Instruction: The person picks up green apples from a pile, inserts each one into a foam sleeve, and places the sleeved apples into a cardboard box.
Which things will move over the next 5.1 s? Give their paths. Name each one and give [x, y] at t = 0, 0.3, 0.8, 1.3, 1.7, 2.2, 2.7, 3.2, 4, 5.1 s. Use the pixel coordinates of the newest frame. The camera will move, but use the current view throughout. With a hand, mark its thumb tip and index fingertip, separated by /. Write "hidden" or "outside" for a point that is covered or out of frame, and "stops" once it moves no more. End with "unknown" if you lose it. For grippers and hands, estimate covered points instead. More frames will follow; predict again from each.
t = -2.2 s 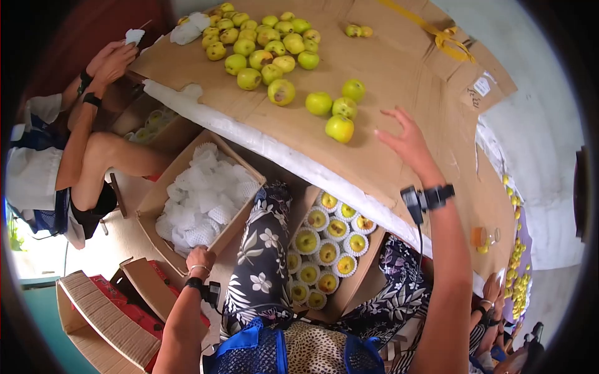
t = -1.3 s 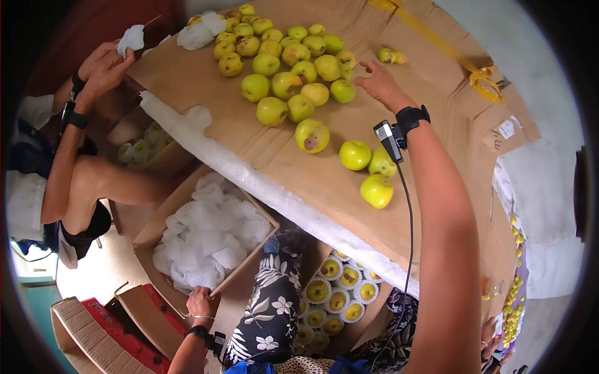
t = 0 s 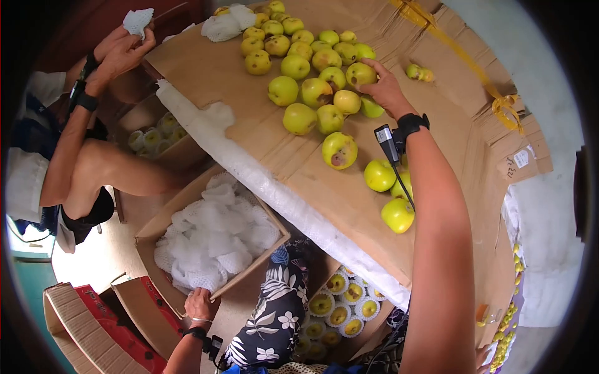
green apple with dark bruise: [361, 76] [378, 85] [408, 104] [380, 85] [349, 52] [356, 71] stops
green apple with brown patch: [339, 151] [339, 151] [339, 151] [339, 151] [339, 151] [339, 151] [339, 151] [339, 151] [350, 165] [380, 194]
right hand: [359, 87]/[361, 61] [383, 89]/[383, 69] [423, 86]/[405, 109] [398, 73]/[374, 92] [375, 49]/[358, 53] [353, 72]/[352, 66] [359, 99]/[352, 92] [358, 129]/[354, 112] [359, 184]/[346, 151] [366, 111]/[371, 85]

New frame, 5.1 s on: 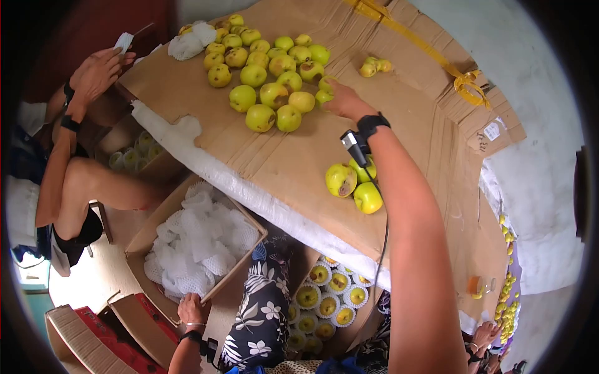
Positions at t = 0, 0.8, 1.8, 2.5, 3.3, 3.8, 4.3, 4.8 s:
small green apple: [325, 97] [396, 165] stops
white foam net sleeve: hidden hidden hidden [247, 325] [319, 357] [331, 356] [347, 346] [324, 347]
left hand: [208, 302]/[198, 302] [207, 300]/[198, 302] [191, 288]/[173, 276] [246, 336]/[246, 326] [313, 358]/[308, 350] [319, 351]/[313, 352] [334, 346]/[337, 342] [332, 357]/[323, 335]
right hand: [321, 106]/[324, 82] [396, 158]/[397, 151] [358, 347]/[355, 340] [336, 360]/[330, 351] [331, 362]/[328, 357] [331, 369]/[330, 358] [362, 332]/[366, 323] [332, 338]/[327, 331]

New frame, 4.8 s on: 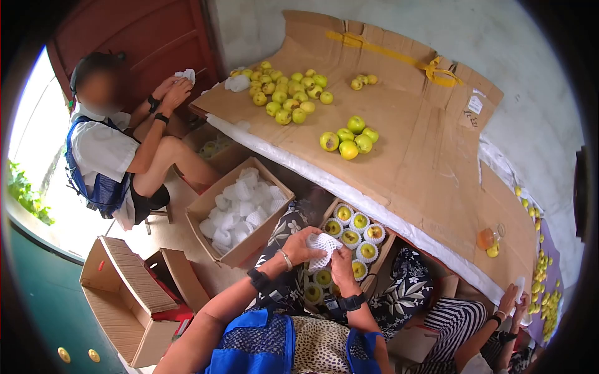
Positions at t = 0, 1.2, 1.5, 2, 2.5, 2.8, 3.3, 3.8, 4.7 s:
yellow-green apple: [348, 150] [348, 150] [348, 150] [348, 150] [348, 150] [348, 150] [348, 150] [348, 150] [355, 163]
white foam net sleeve: [321, 251] [319, 242] [311, 251] [298, 226] [319, 241] [307, 231] [294, 221] [287, 234] [287, 228]
left hand: [324, 252]/[319, 235] [307, 241]/[294, 222] [320, 246]/[319, 226] [291, 217]/[293, 210] [305, 232]/[293, 207] [295, 218]/[291, 212] [282, 205]/[278, 206] [270, 216]/[267, 214] [290, 237]/[279, 218]
right hand: [329, 246]/[325, 239] [337, 242]/[337, 231] [324, 240]/[323, 225] [314, 235]/[315, 221] [328, 232]/[326, 226] [315, 219]/[319, 211] [302, 211]/[305, 209] [333, 187]/[338, 180] [349, 168]/[361, 156]

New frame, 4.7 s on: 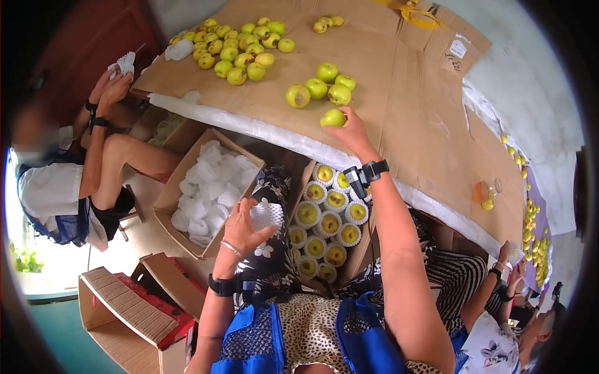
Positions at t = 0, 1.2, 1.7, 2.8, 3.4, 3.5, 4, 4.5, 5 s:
yellow-green apple: [333, 120] [332, 234] [322, 238] [296, 234] [320, 223] [329, 219] [328, 215] [311, 229] [292, 210]
white foam net sleeve: [266, 217] [255, 222] [253, 219] [283, 204] [303, 208] [313, 210] [325, 203] [310, 218] [296, 210]
left hand: [272, 228]/[254, 206] [263, 221]/[255, 220] [267, 231]/[256, 222] [284, 222]/[281, 216] [313, 233]/[310, 231] [325, 244]/[323, 241] [332, 225]/[310, 197] [311, 240]/[304, 205] [289, 227]/[283, 195]
right hand: [328, 127]/[340, 111] [345, 240]/[337, 226] [334, 246]/[327, 231] [308, 242]/[299, 225] [313, 239]/[320, 215] [319, 231]/[331, 212] [326, 225]/[347, 201] [332, 230]/[332, 223] [306, 244]/[322, 220]

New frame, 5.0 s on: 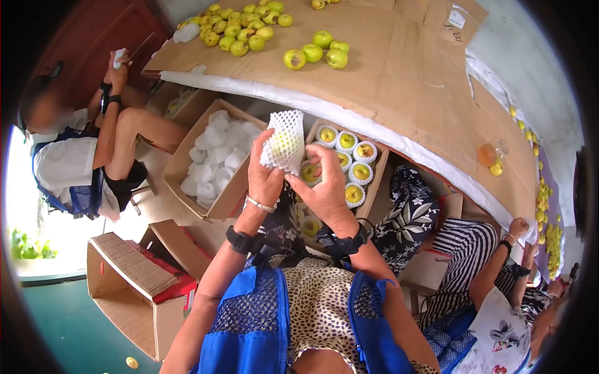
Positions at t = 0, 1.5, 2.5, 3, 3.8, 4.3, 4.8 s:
yellow-green apple: [284, 149] [302, 172] [280, 173] [291, 176] [286, 177] [288, 174] [297, 178]
white foam net sleeve: [284, 143] [311, 176] [284, 173] [298, 176] [288, 177] [292, 173] [302, 176]
left hand: [281, 165]/[273, 131] [293, 150]/[303, 139] [259, 151]/[271, 150] [277, 153]/[286, 155] [276, 156]/[282, 156] [270, 155]/[278, 154] [286, 162]/[292, 164]
right hand: [293, 175]/[307, 149] [312, 176]/[308, 163] [305, 191]/[309, 186] [303, 186]/[309, 169] [298, 179]/[302, 177] [321, 173]/[323, 166] [308, 182]/[310, 166]

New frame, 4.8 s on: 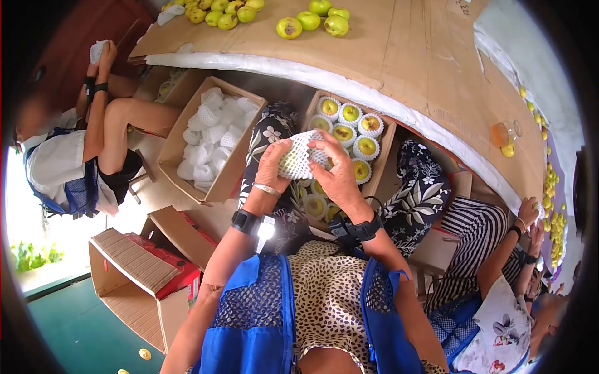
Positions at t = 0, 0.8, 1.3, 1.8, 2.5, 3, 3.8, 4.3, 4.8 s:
yellow-green apple: [297, 158] [296, 157] [297, 155] [294, 152] [304, 156] [323, 154] [312, 169] [309, 173] [261, 148]
white foam net sleeve: [302, 155] [295, 154] [295, 159] [294, 155] [303, 158] [322, 155] [311, 170] [310, 174] [265, 148]
left hand: [284, 140]/[290, 141] [288, 143]/[293, 144] [276, 135]/[301, 130] [270, 132]/[289, 133] [276, 139]/[296, 130] [289, 131]/[306, 133] [296, 131]/[315, 136] [298, 147]/[310, 149] [242, 128]/[254, 124]
right hand: [308, 162]/[310, 145] [292, 168]/[300, 144] [320, 156]/[314, 148] [310, 169]/[315, 159] [294, 190]/[329, 130] [310, 165]/[339, 123] [304, 180]/[317, 148] [306, 200]/[322, 139] [428, 296]/[445, 245]

